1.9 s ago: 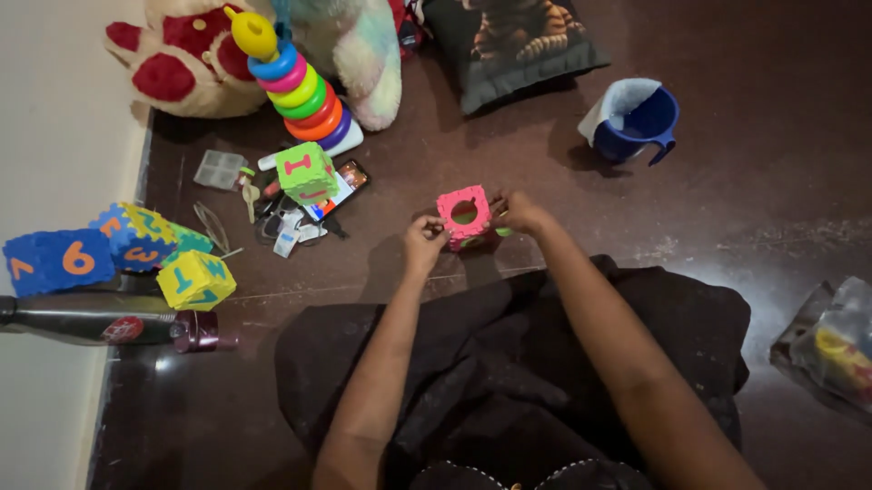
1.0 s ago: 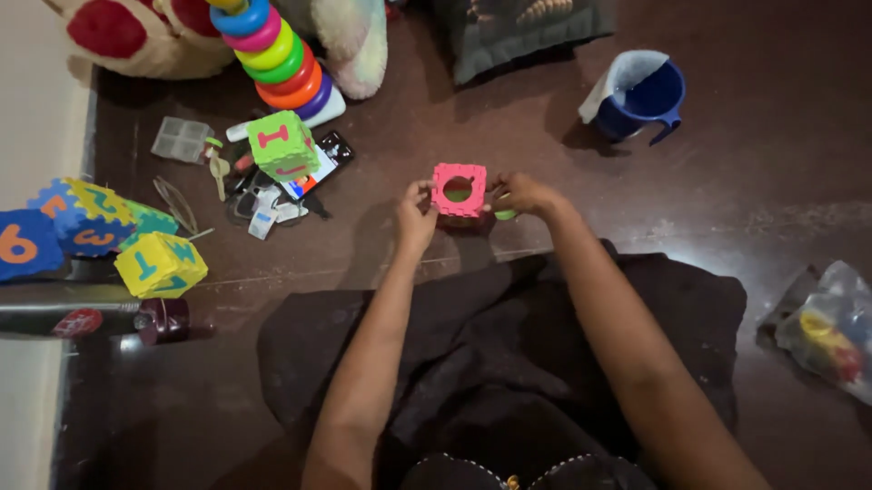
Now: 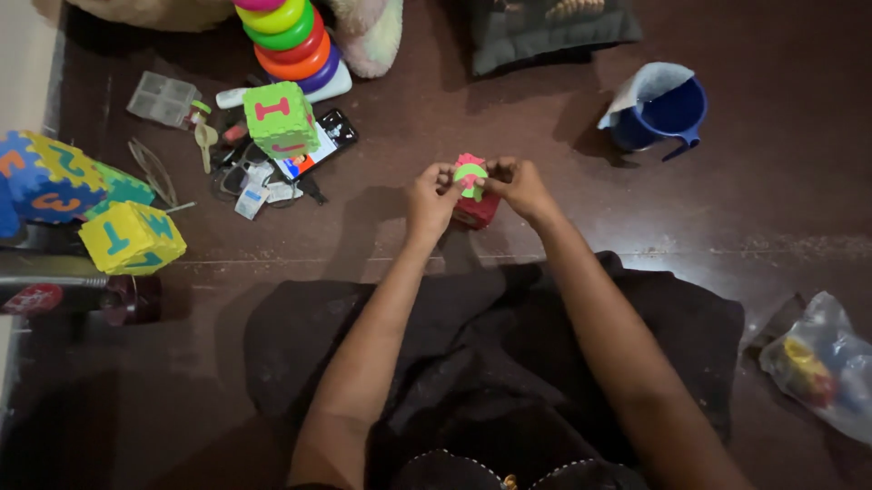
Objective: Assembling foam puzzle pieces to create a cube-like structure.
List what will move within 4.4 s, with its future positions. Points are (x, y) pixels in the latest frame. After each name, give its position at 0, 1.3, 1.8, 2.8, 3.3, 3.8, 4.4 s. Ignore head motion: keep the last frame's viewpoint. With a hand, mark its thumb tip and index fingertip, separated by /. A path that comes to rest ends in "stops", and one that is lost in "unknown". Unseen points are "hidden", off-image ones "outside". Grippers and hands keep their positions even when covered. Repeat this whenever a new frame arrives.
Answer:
pink foam puzzle cube: (473, 195) (473, 195) (473, 195) (473, 195) (473, 195) (473, 195) (500, 207)
green foam letter Q: (470, 178) (468, 175) (467, 178) (471, 184) (477, 172) (499, 192) (484, 191)
left hand: (465, 179)/(458, 172) (456, 173)/(454, 161) (460, 181)/(437, 165) (603, 247)/(600, 200) unknown
right hand: (480, 182)/(485, 176) (471, 196)/(477, 155) (471, 198)/(475, 160) (482, 177)/(488, 161) (483, 179)/(489, 166) (506, 189)/(512, 175) (501, 189)/(503, 176)

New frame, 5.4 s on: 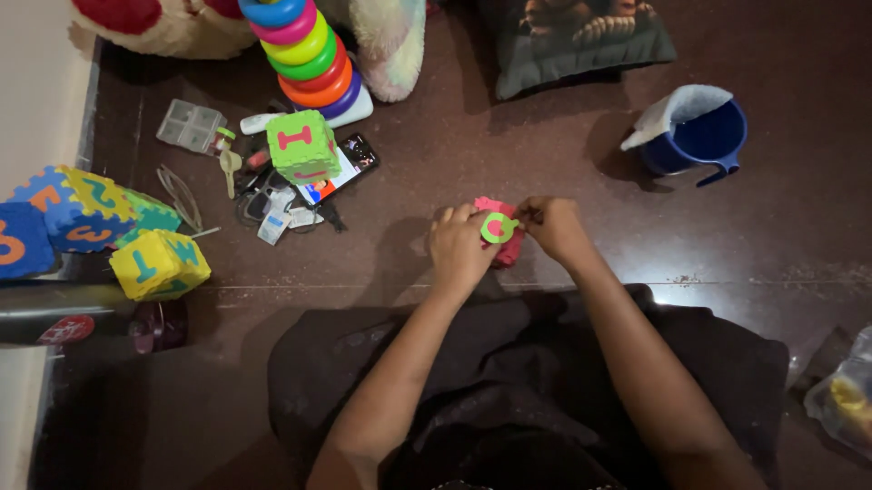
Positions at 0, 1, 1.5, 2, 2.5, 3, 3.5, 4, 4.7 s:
pink foam puzzle cube: (497, 234) (499, 207) (496, 210) stops
green foam letter Q: (497, 229) (502, 200) (497, 202) stops
left hand: (498, 243)/(488, 214) (483, 226)/(483, 192) (494, 222)/(485, 184) (492, 220)/(482, 186) (491, 225)/(482, 185) (493, 221)/(485, 186) (493, 222)/(487, 185) (492, 223)/(488, 187) (482, 208)/(474, 202)
right hand: (524, 224)/(519, 212) (526, 207)/(527, 199) (519, 210)/(523, 203) (526, 200)/(527, 197) (510, 217)/(516, 204) (514, 216)/(515, 203) (516, 214)/(517, 203) (516, 218)/(518, 206) (505, 200)/(506, 194)

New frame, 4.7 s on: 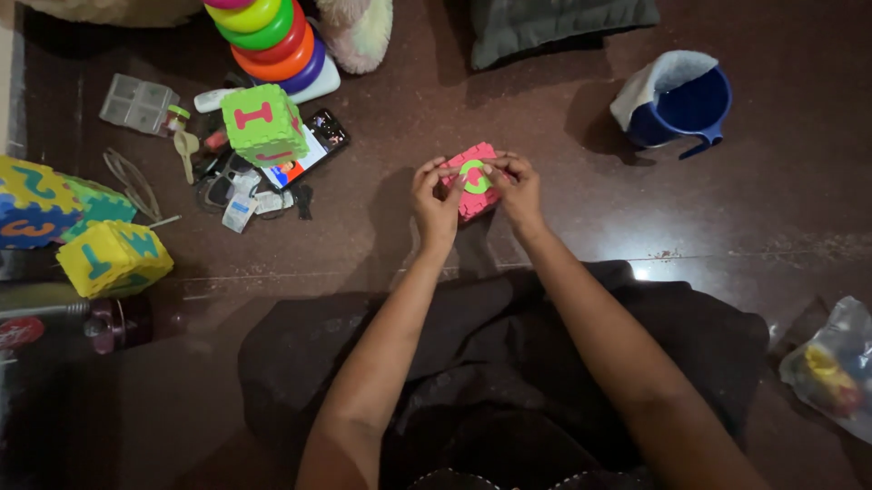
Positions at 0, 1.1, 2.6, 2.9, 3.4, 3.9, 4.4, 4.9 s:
pink foam puzzle cube: (473, 182) (473, 187) (464, 177) (467, 185) (466, 188) (463, 197) (460, 191) (450, 175)
green foam letter Q: (474, 177) (471, 182) (466, 174) (469, 178) (465, 183) (463, 191) (460, 186) (450, 165)
left hand: (463, 178)/(455, 172) (455, 176)/(453, 168) (437, 165)/(424, 164) (441, 166)/(428, 172) (445, 166)/(442, 155) (453, 162)/(448, 162) (449, 158)/(450, 157) (428, 143)/(424, 142)
right hand: (487, 169)/(487, 163) (490, 164)/(486, 162) (493, 158)/(500, 164) (497, 160)/(501, 168) (487, 162)/(487, 148) (479, 160)/(481, 163) (469, 160)/(472, 157) (469, 143)/(476, 137)

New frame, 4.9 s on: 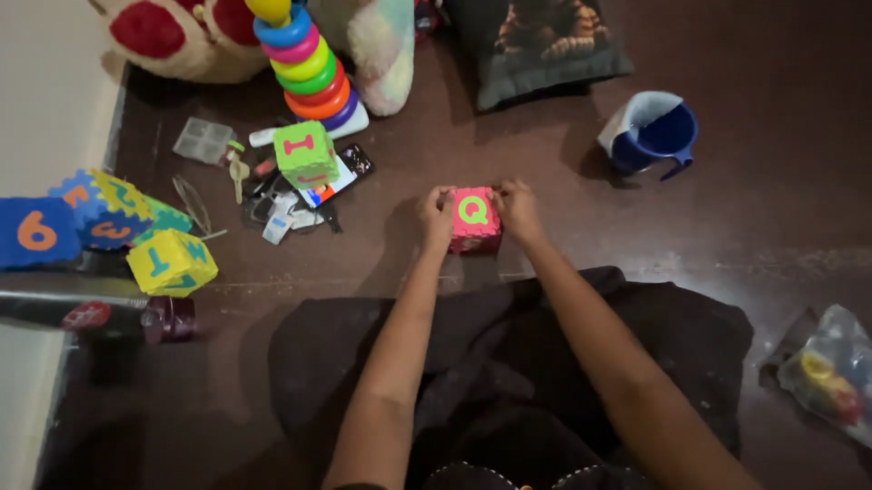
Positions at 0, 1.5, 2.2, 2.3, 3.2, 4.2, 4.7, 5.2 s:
pink foam puzzle cube: (473, 218) (468, 201) (464, 196) (464, 194) (473, 196) (478, 209) (475, 206) (485, 198)
green foam letter Q: (473, 210) (468, 194) (463, 193) (465, 190) (469, 172) hidden hidden hidden
left hand: (453, 190)/(450, 190) (451, 209)/(440, 196) (455, 212)/(438, 196) (457, 211)/(438, 195) (456, 206)/(441, 198) (457, 210)/(447, 205) (459, 209)/(449, 201) (487, 220)/(479, 191)
right hand: (489, 190)/(495, 186) (492, 204)/(490, 182) (480, 206)/(485, 180) (478, 204)/(487, 180) (501, 192)/(506, 174) (511, 196)/(508, 194) (508, 202)/(509, 197) (519, 184)/(514, 184)

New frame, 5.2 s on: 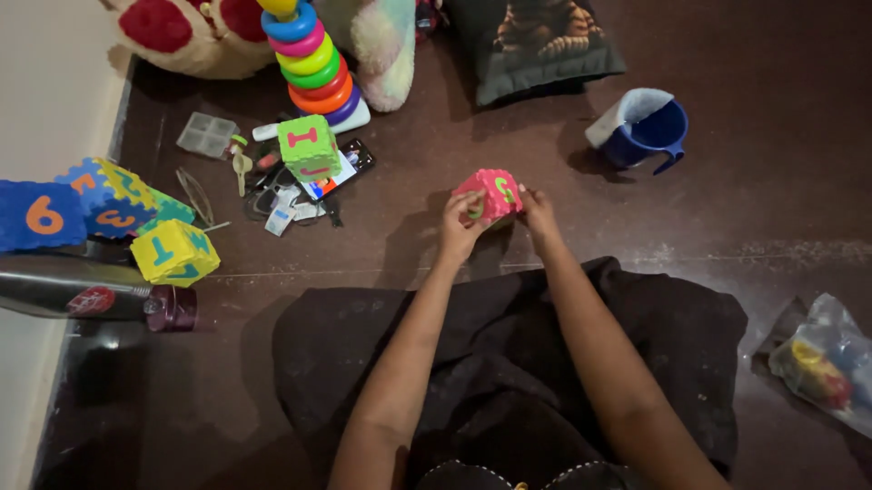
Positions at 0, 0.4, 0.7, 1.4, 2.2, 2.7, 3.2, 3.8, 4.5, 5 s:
pink foam puzzle cube: (488, 199) (488, 198) (484, 197) (494, 210) (493, 202) (488, 218) (489, 213) (487, 213) (475, 209) (467, 211)
green foam letter Q: hidden hidden hidden hidden hidden (489, 206) (494, 230) hidden hidden hidden
left hand: (490, 219)/(482, 190) (487, 221)/(475, 189) (481, 220)/(461, 186) (481, 218)/(466, 202) (470, 204)/(461, 192) (463, 206)/(456, 209) (458, 218)/(458, 207) (469, 220)/(459, 201) (449, 215)/(445, 196) (440, 214)/(433, 201)
right hand: (521, 186)/(516, 187) (499, 196)/(509, 186) (498, 201)/(511, 183) (487, 214)/(515, 187) (520, 190)/(515, 177) (508, 205)/(514, 206) (524, 205)/(525, 194) (515, 208)/(515, 197) (487, 229)/(515, 192) (483, 225)/(505, 192)

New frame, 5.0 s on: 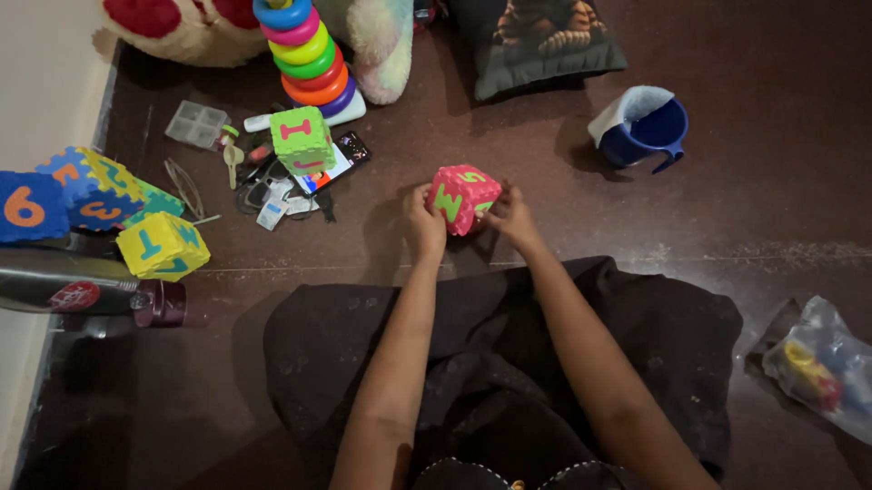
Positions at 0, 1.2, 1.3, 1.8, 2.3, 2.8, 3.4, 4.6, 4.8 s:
left hand: (436, 202)/(429, 189) (443, 188)/(429, 180) (444, 189)/(421, 181) (446, 189)/(429, 179) (463, 203)/(438, 182) (455, 196)/(438, 176) (468, 204)/(452, 181) (473, 210)/(439, 179) (462, 198)/(443, 175)
right hand: (480, 213)/(502, 180) (490, 197)/(489, 180) (496, 190)/(491, 178) (491, 196)/(494, 179) (498, 191)/(495, 175) (490, 200)/(493, 175) (497, 206)/(504, 192) (487, 205)/(496, 189) (488, 203)/(497, 192)

